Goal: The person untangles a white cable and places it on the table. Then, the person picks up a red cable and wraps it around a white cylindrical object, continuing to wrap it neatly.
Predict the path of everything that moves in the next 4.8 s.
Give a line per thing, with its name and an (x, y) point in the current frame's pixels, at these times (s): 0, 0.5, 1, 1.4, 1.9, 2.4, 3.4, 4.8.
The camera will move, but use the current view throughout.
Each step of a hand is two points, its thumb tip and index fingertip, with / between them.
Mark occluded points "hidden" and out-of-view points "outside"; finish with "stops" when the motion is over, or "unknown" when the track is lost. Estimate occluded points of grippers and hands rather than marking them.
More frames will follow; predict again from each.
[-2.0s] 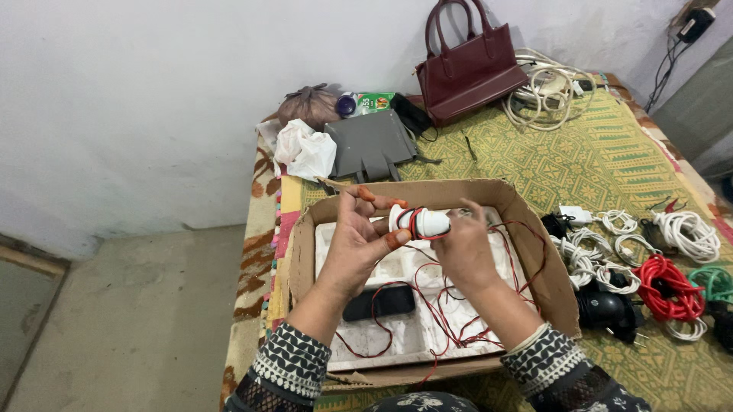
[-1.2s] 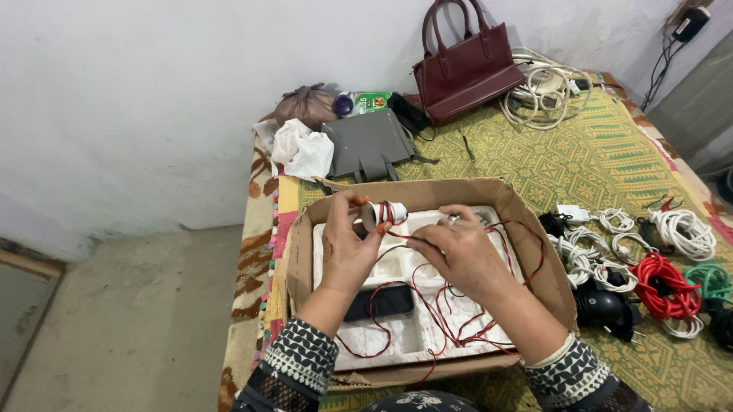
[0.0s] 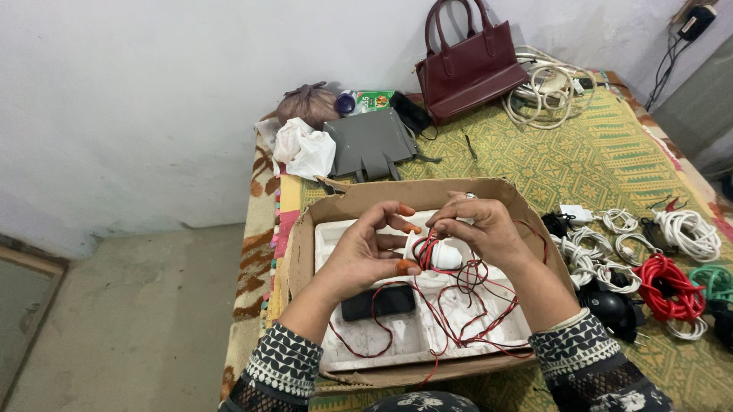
white cylindrical bulb holder: (436, 254) (434, 235) (413, 218) (395, 205) (400, 224) (417, 242) (435, 235) (402, 232)
red and black twisted cable: (458, 298) (452, 300) (445, 309) (445, 309) (445, 295) (449, 292) (445, 299) (444, 299)
left hand: (415, 272)/(410, 212) (416, 256)/(408, 199) (408, 236)/(373, 193) (396, 222)/(359, 190) (403, 241)/(383, 205) (413, 264)/(398, 200) (416, 256)/(395, 197) (404, 250)/(385, 202)
right hand: (439, 228)/(433, 226) (434, 229)/(427, 219) (408, 260)/(403, 257) (406, 259)/(411, 253) (430, 232)/(427, 225) (433, 229)/(432, 215) (428, 238)/(423, 222) (427, 228)/(425, 223)

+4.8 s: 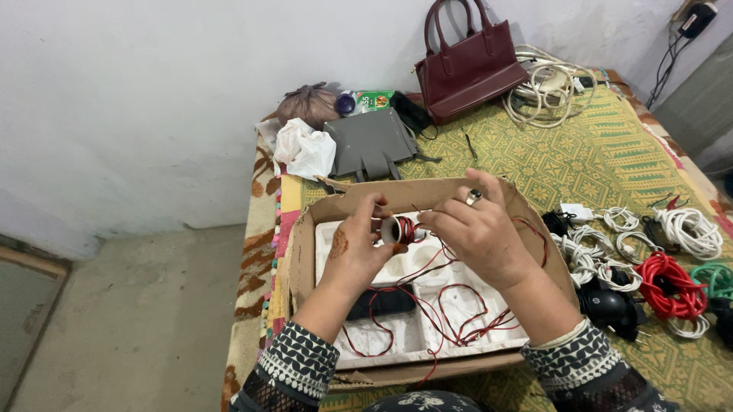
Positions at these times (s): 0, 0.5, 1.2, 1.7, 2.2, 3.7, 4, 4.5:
white cylindrical bulb holder: (402, 230) (425, 249) (435, 226) (419, 197) (388, 178) (432, 264) (438, 254) (398, 192)
left hand: (404, 248)/(385, 201) (415, 268)/(401, 211) (415, 247)/(393, 197) (409, 219)/(373, 184) (384, 198)/(343, 173) (415, 278)/(414, 216) (415, 265)/(406, 203) (385, 213)/(356, 181)
right hand: (427, 226)/(425, 221) (433, 227)/(433, 218) (433, 237)/(429, 209) (422, 226)/(416, 232) (419, 259)/(414, 258) (444, 209)/(463, 203) (438, 215)/(446, 205) (433, 233)/(442, 228)

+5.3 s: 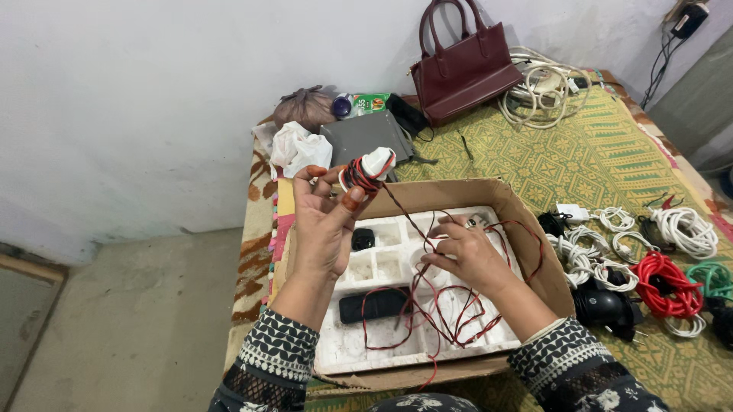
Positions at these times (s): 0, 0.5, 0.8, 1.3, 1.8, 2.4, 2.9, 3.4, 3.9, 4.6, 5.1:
white cylindrical bulb holder: (368, 169) (382, 184) (400, 194) (407, 209) (396, 210) (394, 229) (405, 264) (432, 265) (417, 217) (392, 187) (357, 185)
red and black twisted cable: (427, 280) (429, 280) (422, 304) (427, 298) (424, 297) (444, 289) (443, 291) (438, 302) (426, 295) (429, 288) (429, 268)
left hand: (359, 193)/(325, 170) (374, 205)/(337, 167) (390, 214)/(353, 170) (402, 228)/(362, 185) (403, 226)/(364, 191) (402, 247)/(377, 197) (399, 283)/(394, 205) (410, 278)/(387, 177) (401, 235)/(356, 168) (378, 205)/(341, 166) (350, 203)/(312, 174)
right hand: (429, 261)/(443, 257) (444, 222)/(455, 192) (409, 238)/(414, 201) (408, 251)/(402, 241) (415, 256)/(419, 252) (437, 225)/(438, 213) (440, 228)/(446, 215) (433, 227)/(430, 212) (411, 249)/(413, 238) (417, 262)/(411, 226) (458, 214)/(448, 206)

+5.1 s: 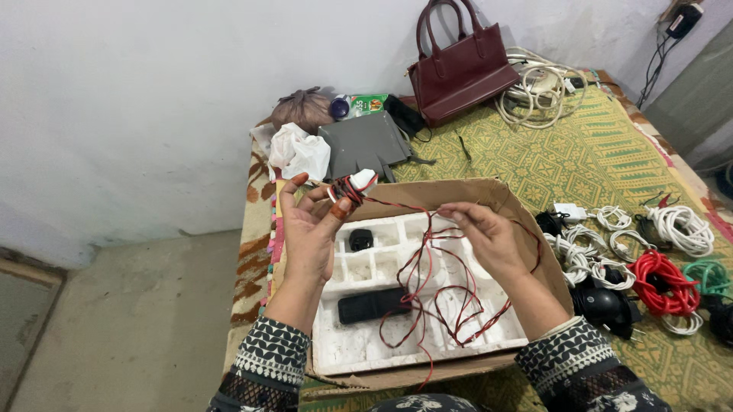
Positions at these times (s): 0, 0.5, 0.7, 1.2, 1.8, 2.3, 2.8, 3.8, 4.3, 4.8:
white cylindrical bulb holder: (353, 187) (355, 179) (363, 178) (326, 157) (365, 169) (367, 177) (387, 194) (396, 223) (418, 242) (427, 257)
red and black twisted cable: (425, 269) (413, 276) (396, 282) (416, 289) (413, 294) (407, 290) (412, 296) (435, 296) stops
left hand: (346, 205)/(308, 176) (350, 198)/(309, 168) (358, 198)/(317, 165) (326, 180)/(275, 151) (361, 194)/(315, 157) (364, 200)/(317, 158) (388, 212)/(341, 170) (402, 238)/(367, 198) (417, 263)/(395, 206) (420, 273)/(405, 212)
right hand: (454, 215)/(444, 207) (436, 232)/(439, 225) (414, 258)/(409, 236) (463, 270)/(463, 270) (425, 270)/(407, 240) (421, 246)/(421, 229) (402, 257)/(402, 257) (428, 232)/(426, 225) (431, 233)/(429, 223) (436, 232)/(430, 223)

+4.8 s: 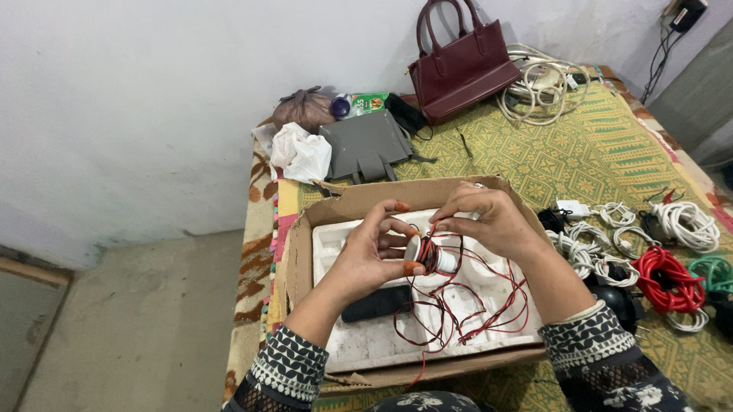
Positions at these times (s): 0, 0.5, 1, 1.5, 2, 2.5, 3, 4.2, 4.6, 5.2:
white cylindrical bulb holder: (429, 255) (439, 244) (421, 219) (389, 201) (396, 221) (401, 235) (420, 251) (414, 204) (409, 199) (384, 186)
red and black twisted cable: (443, 293) (439, 295) (430, 298) (423, 302) (459, 291) (463, 285) (470, 287) (443, 297) (442, 294) (436, 293)
left hand: (422, 271)/(407, 209) (419, 260)/(398, 200) (404, 233)/(372, 191) (384, 216)/(345, 191) (396, 234)/(361, 199) (401, 250)/(374, 205) (413, 269)/(392, 218) (407, 222)/(366, 191) (401, 216)/(361, 193) (387, 201)/(345, 182)
right hand: (438, 230)/(432, 220) (430, 222)/(426, 217) (415, 246)/(408, 239) (404, 266)/(400, 264) (427, 228)/(426, 228) (426, 227)/(423, 222) (435, 234)/(432, 227) (408, 243)/(404, 238) (414, 248)/(407, 245) (429, 271)/(419, 262)

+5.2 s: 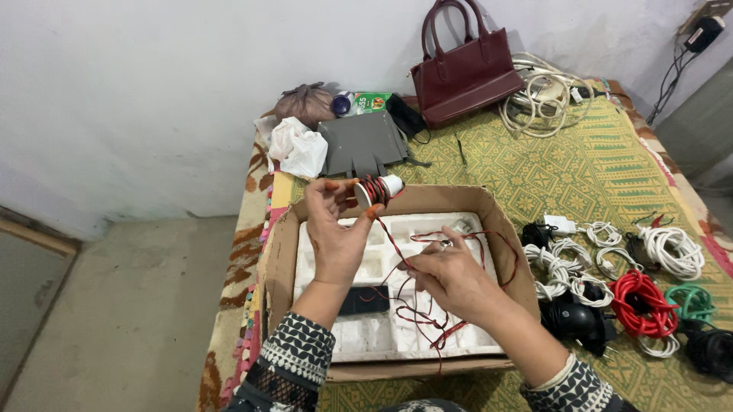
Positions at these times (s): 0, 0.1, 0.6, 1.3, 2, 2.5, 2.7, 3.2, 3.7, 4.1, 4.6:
white cylindrical bulb holder: (378, 191) (376, 195) (383, 201) (401, 235) (428, 259) (411, 223) (385, 202) (340, 176) (327, 171) (335, 174) (383, 198)
red and black twisted cable: (421, 300) (424, 300) (461, 284) (470, 277) (461, 279) (458, 277) (453, 271) (436, 238) (429, 234) (427, 246) (438, 270)
left hand: (380, 206)/(340, 184) (381, 208)/(339, 186) (386, 213)/(345, 190) (406, 253)/(378, 203) (411, 274)/(399, 222) (393, 239)/(375, 191) (370, 217)/(351, 181) (328, 194)/(305, 177) (316, 190)/(293, 174) (328, 193)/(299, 172) (368, 216)/(340, 176)
right hand: (417, 277)/(408, 268) (425, 280)/(412, 268) (440, 244)/(436, 237) (437, 219)/(441, 207) (429, 218)/(431, 215) (429, 239)/(420, 218) (429, 235)/(419, 217) (434, 235)/(426, 215) (429, 252)/(431, 249) (436, 294)/(430, 254) (415, 211)/(415, 170)

